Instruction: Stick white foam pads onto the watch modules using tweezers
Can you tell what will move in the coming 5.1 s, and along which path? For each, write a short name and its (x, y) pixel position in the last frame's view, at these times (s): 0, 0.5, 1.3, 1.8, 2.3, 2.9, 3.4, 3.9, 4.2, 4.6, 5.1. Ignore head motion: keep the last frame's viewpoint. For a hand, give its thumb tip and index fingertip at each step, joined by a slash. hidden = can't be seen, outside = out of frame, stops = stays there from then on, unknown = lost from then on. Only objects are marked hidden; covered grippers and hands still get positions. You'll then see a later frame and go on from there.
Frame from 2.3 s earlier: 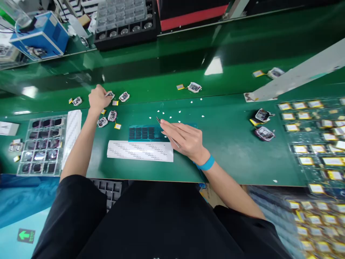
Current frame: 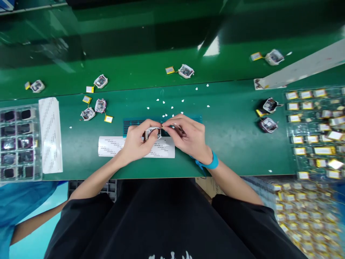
metal tweezers: (175, 127) (179, 130) (165, 138) (171, 118) (194, 119) (190, 154) (197, 150) (200, 152) (200, 153) (203, 157) (203, 158)
white watch module with yellow battery: (153, 133) (154, 134) (154, 131) (152, 133) (159, 139) (158, 150) (157, 149) (166, 154) stops
left hand: (156, 130)/(161, 130) (162, 130)/(162, 131) (156, 130)/(155, 126) (153, 130)/(154, 130) (161, 139)/(165, 134) (160, 149)/(163, 145) (159, 148)/(162, 144) (174, 162)/(177, 146) (175, 159)/(176, 144) stops
right hand: (164, 126)/(162, 126) (177, 123)/(165, 117) (171, 129)/(155, 124) (158, 126)/(155, 130) (180, 120)/(170, 140) (185, 148)/(174, 151) (190, 144)/(179, 147) (187, 148)/(177, 151) (188, 147)/(177, 149) (188, 149)/(178, 151) (187, 151)/(176, 152)

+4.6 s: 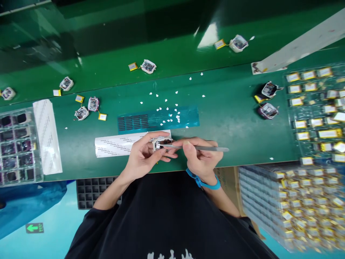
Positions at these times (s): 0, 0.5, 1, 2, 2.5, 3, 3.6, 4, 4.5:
metal tweezers: (196, 147) (196, 148) (195, 148) (169, 120) (170, 127) (178, 121) (164, 125) (162, 138) (162, 136)
white watch module with yellow battery: (161, 144) (161, 146) (160, 147) (138, 131) (145, 135) (148, 138) (129, 106) (126, 109) (128, 111)
left hand: (169, 149)/(169, 135) (169, 150)/(169, 138) (168, 151)/(169, 139) (138, 132)/(145, 128) (148, 137)/(153, 133) (153, 143)/(161, 144) (137, 109)/(137, 113) (138, 111)/(134, 114) (140, 114)/(131, 121)
right hand: (182, 141)/(171, 144) (180, 143)/(169, 145) (180, 143)/(170, 144) (162, 123)/(154, 121) (165, 129)/(158, 126) (171, 119)/(156, 115) (163, 126)/(146, 125) (153, 131)/(142, 134) (156, 133)/(144, 130)

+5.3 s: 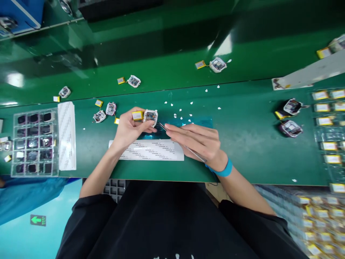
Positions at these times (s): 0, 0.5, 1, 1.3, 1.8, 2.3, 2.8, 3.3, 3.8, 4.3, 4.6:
metal tweezers: (183, 145) (191, 144) (188, 144) (192, 134) (189, 138) (189, 140) (190, 138) (194, 125) (181, 143) (191, 137) (195, 125)
white watch module with yellow battery: (150, 117) (129, 106) (106, 95) (93, 89) stops
white watch module with yellow battery: (134, 81) (134, 81) (127, 88) (138, 91) (167, 129) (165, 130) (168, 133) (168, 133) (167, 133) (167, 136) (172, 137)
left hand: (156, 121)/(148, 115) (123, 78)/(122, 72) (124, 92)/(123, 88) (142, 91)/(136, 89) (168, 126)/(173, 121) (166, 127)/(171, 123) (177, 133)/(177, 130) (174, 133)/(173, 128) (170, 132)/(167, 128) (170, 134)/(168, 135) (175, 138)/(173, 131)
right hand: (175, 137)/(166, 133) (179, 137)/(173, 133) (180, 138)/(170, 136) (181, 132)/(171, 128) (173, 133)/(170, 125) (173, 133)/(170, 125) (182, 126)/(175, 124) (187, 120)/(179, 111) (186, 131)/(169, 128) (173, 132)/(168, 131) (174, 132)/(172, 134)

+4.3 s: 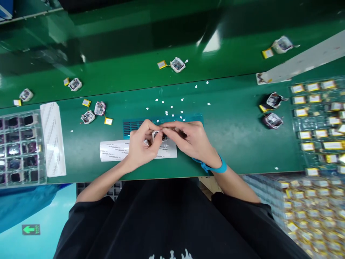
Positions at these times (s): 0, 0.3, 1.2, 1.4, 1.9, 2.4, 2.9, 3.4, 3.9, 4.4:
metal tweezers: (182, 134) (185, 122) (196, 154) (194, 155) (206, 139) (202, 138) (200, 138) (199, 138) (180, 129) (166, 123)
white watch module with yellow battery: (158, 135) (162, 135) (162, 140) (162, 140) (167, 140) (169, 142) (168, 142) (167, 142) (139, 130) (149, 133)
left hand: (161, 132)/(160, 133) (167, 136)/(164, 130) (165, 138)/(163, 139) (165, 137)/(162, 138) (175, 148)/(176, 137) (173, 153)/(180, 134) (173, 153)/(179, 135) (172, 150)/(179, 134) (138, 132)/(140, 132) (145, 135)/(149, 133)
right hand: (165, 130)/(160, 129) (165, 130)/(163, 132) (190, 151)/(184, 153) (188, 152)/(181, 154) (204, 136)/(196, 137) (192, 134)/(185, 138) (191, 134)/(183, 138) (189, 136)/(181, 138) (172, 129)/(164, 125) (163, 124)/(155, 122)

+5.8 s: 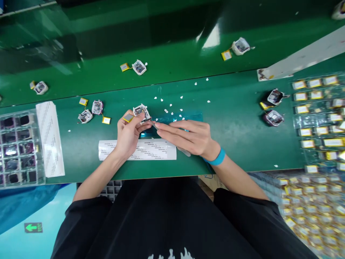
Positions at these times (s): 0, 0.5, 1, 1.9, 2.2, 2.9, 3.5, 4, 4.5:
metal tweezers: (171, 139) (171, 142) (170, 143) (181, 135) (182, 137) (182, 137) (183, 134) (184, 133) (184, 128)
white watch module with yellow battery: (141, 113) (143, 116) (143, 116) (147, 122) (148, 123) (150, 123) (151, 117) (150, 117) (84, 73)
left hand: (146, 113)/(137, 119) (147, 116)/(138, 122) (148, 117)/(138, 124) (151, 122)/(139, 127) (153, 123)/(141, 128) (156, 123)/(145, 129) (158, 118)/(148, 122) (158, 118)/(149, 123) (87, 63)/(86, 64)
right hand: (165, 136)/(155, 139) (163, 137)/(153, 140) (164, 140)/(155, 140) (170, 134)/(162, 132) (171, 134)/(161, 134) (171, 135)/(162, 133) (173, 131)/(163, 128) (174, 129)/(164, 128) (177, 126)/(170, 123)

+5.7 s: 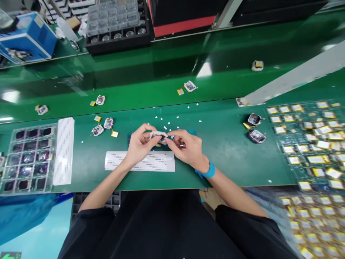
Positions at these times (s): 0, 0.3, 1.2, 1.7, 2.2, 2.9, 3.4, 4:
metal tweezers: (179, 144) (175, 145) (171, 148) (174, 142) (175, 141) (175, 144) (170, 147) (168, 151)
white watch module with yellow battery: (158, 137) (156, 138) (152, 139) (155, 140) (157, 143) stops
left hand: (163, 135)/(159, 132) (160, 139)/(163, 134) (156, 139)/(158, 135) (162, 138)/(158, 138) (163, 140)/(162, 140) (163, 140)/(160, 138) (162, 142)/(158, 140) (159, 142)/(157, 140)
right hand: (166, 139)/(167, 135) (165, 139)/(163, 140) (164, 140)/(156, 138) (164, 138)/(161, 138) (170, 134)/(163, 132) (171, 136)/(161, 130) (174, 137)/(161, 136) (172, 142)/(157, 139)

